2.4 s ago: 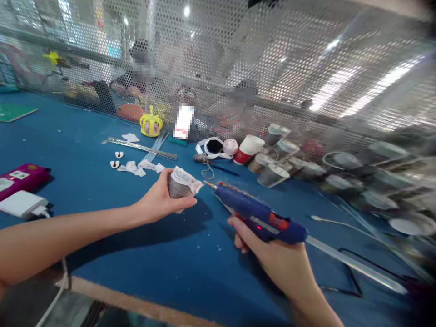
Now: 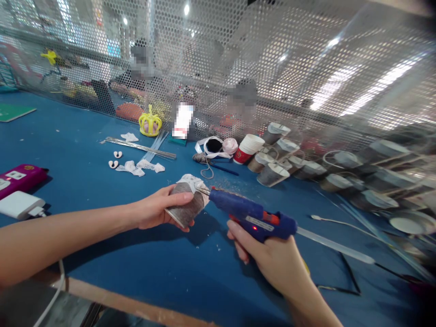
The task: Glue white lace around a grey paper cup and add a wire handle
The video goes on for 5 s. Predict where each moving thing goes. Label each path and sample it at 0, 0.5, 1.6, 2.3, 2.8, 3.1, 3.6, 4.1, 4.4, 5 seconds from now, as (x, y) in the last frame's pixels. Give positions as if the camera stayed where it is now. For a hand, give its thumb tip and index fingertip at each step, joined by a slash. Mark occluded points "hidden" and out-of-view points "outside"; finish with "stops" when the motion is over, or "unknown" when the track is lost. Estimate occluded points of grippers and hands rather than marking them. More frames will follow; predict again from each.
grey paper cup with white lace trim: (188, 201) (190, 202) (187, 201) (187, 201) (187, 201) (189, 201) (189, 200) (192, 202) (187, 194) (186, 191)
blue hot glue gun: (253, 216) (253, 208) (247, 214) (249, 211) (248, 215) (254, 207) (255, 205) (264, 204) (256, 206) (262, 203)
left hand: (196, 196)/(199, 200) (195, 199)/(199, 199) (191, 186)/(202, 197) (188, 183)/(201, 196) (188, 185)/(201, 194) (189, 191)/(197, 195) (183, 181)/(202, 203) (190, 209)/(200, 192) (190, 206)/(197, 182) (192, 210)/(191, 178)
right hand: (227, 219)/(232, 236) (229, 215)/(235, 231) (224, 218)/(227, 236) (225, 217)/(228, 232) (223, 220)/(227, 235) (231, 211)/(231, 225) (232, 211)/(232, 226) (240, 208)/(237, 223) (235, 212)/(234, 229) (239, 208)/(236, 223)

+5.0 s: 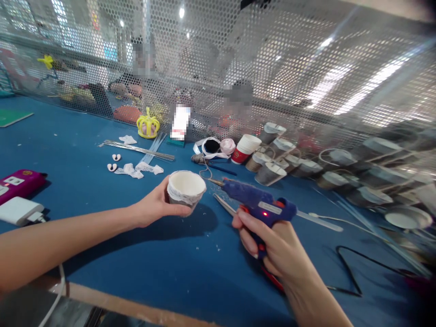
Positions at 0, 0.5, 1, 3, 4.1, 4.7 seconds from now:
grey paper cup with white lace trim: (185, 193) (190, 206) (189, 213) (185, 202) (183, 197) (191, 195)
blue hot glue gun: (259, 203) (260, 205) (252, 213) hidden (258, 216) (254, 194)
left hand: (190, 211)/(189, 179) (185, 222)/(198, 194) (178, 213)/(200, 202) (177, 200)/(196, 192) (175, 197)/(191, 188) (176, 186)/(197, 194)
right hand: (237, 208)/(234, 223) (236, 212)/(237, 218) (231, 219)/(238, 231) unknown

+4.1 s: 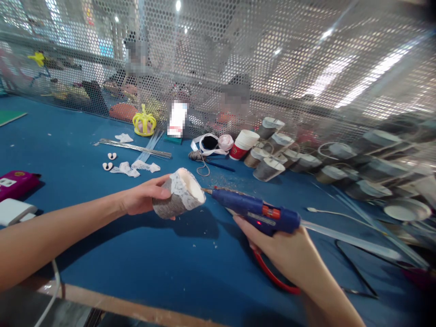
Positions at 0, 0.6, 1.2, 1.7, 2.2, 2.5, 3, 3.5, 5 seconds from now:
grey paper cup with white lace trim: (178, 194) (186, 192) (186, 191) (186, 194) (184, 195) (184, 197) (184, 201) (184, 200) (181, 192)
blue hot glue gun: (255, 213) (251, 190) (248, 190) (241, 192) (247, 194) (251, 197) (246, 199) (249, 196) (245, 193)
left hand: (169, 195)/(187, 185) (170, 184)/(192, 191) (179, 170)/(196, 197) (181, 173)/(201, 200) (180, 171)/(196, 196) (181, 173)/(196, 198) (181, 177)/(195, 209) (181, 174)/(200, 207) (175, 170)/(192, 195)
right hand: (240, 223)/(239, 227) (245, 199)/(236, 202) (239, 198)/(234, 208) (232, 199)/(229, 210) (227, 201)/(235, 220) (231, 204)/(241, 222) (229, 208)/(242, 226) (234, 203)/(240, 221) (233, 200)/(231, 214)

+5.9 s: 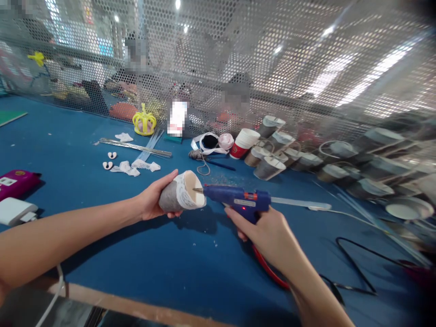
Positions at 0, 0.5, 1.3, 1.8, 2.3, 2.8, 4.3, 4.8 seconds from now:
grey paper cup with white lace trim: (182, 193) (183, 199) (183, 194) (184, 188) (183, 187) (185, 186) (186, 193) (186, 201)
blue hot glue gun: (240, 200) (246, 197) (246, 200) (256, 199) (255, 200) (256, 192) (248, 194) (250, 197)
left hand: (177, 169)/(192, 193) (181, 175)/(196, 204) (179, 171)/(193, 192) (176, 169)/(188, 183) (177, 168)/(187, 180) (174, 169)/(187, 177) (180, 172)/(192, 189) (184, 176)/(196, 196)
right hand: (226, 208)/(235, 221) (229, 205)/(240, 223) (230, 210)/(239, 226) (237, 206)/(245, 217) (237, 207)/(241, 213) (238, 200)/(234, 208) (232, 201)/(243, 224) (234, 205)/(244, 220)

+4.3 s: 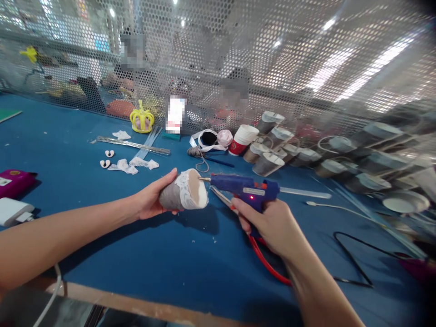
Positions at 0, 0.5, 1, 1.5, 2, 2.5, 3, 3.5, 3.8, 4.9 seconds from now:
grey paper cup with white lace trim: (184, 191) (184, 198) (183, 190) (184, 190) (188, 185) (189, 185) (188, 184) (188, 183) (188, 183) (187, 180)
blue hot glue gun: (247, 190) (249, 193) (251, 191) (246, 196) (234, 187) (243, 188) (240, 189) (246, 189) (247, 189) (244, 191)
left hand: (178, 169)/(190, 186) (181, 173)/(194, 193) (178, 169)/(190, 185) (178, 169)/(191, 184) (173, 170)/(193, 181) (173, 171)/(192, 181) (171, 171)/(191, 180) (172, 169)/(191, 179) (172, 170)/(190, 179) (171, 167)/(187, 175)
right hand: (230, 198)/(241, 220) (232, 202)/(242, 216) (233, 202)/(243, 220) (233, 205)/(241, 220) (231, 195)/(225, 202) (231, 197)/(230, 212) stops

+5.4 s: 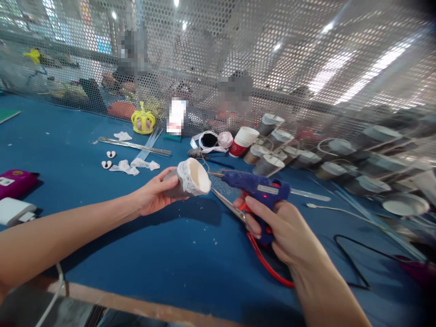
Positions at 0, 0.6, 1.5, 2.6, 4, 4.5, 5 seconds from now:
grey paper cup with white lace trim: (188, 180) (189, 180) (187, 190) (190, 183) (192, 189) (189, 183) (189, 188)
blue hot glue gun: (258, 189) (245, 190) (250, 193) (261, 188) (246, 188) (255, 187) (242, 189)
left hand: (179, 178)/(184, 171) (179, 181)/(189, 172) (175, 173)/(192, 194) (179, 182)/(190, 179) (186, 204)/(197, 184) (187, 205)/(191, 175) (191, 217)/(196, 177)
right hand: (242, 196)/(236, 205) (233, 198)/(229, 210) (233, 202)/(237, 216) (243, 198)/(240, 210) (236, 196)/(233, 211) (241, 196)/(237, 209) (234, 199)/(231, 213)

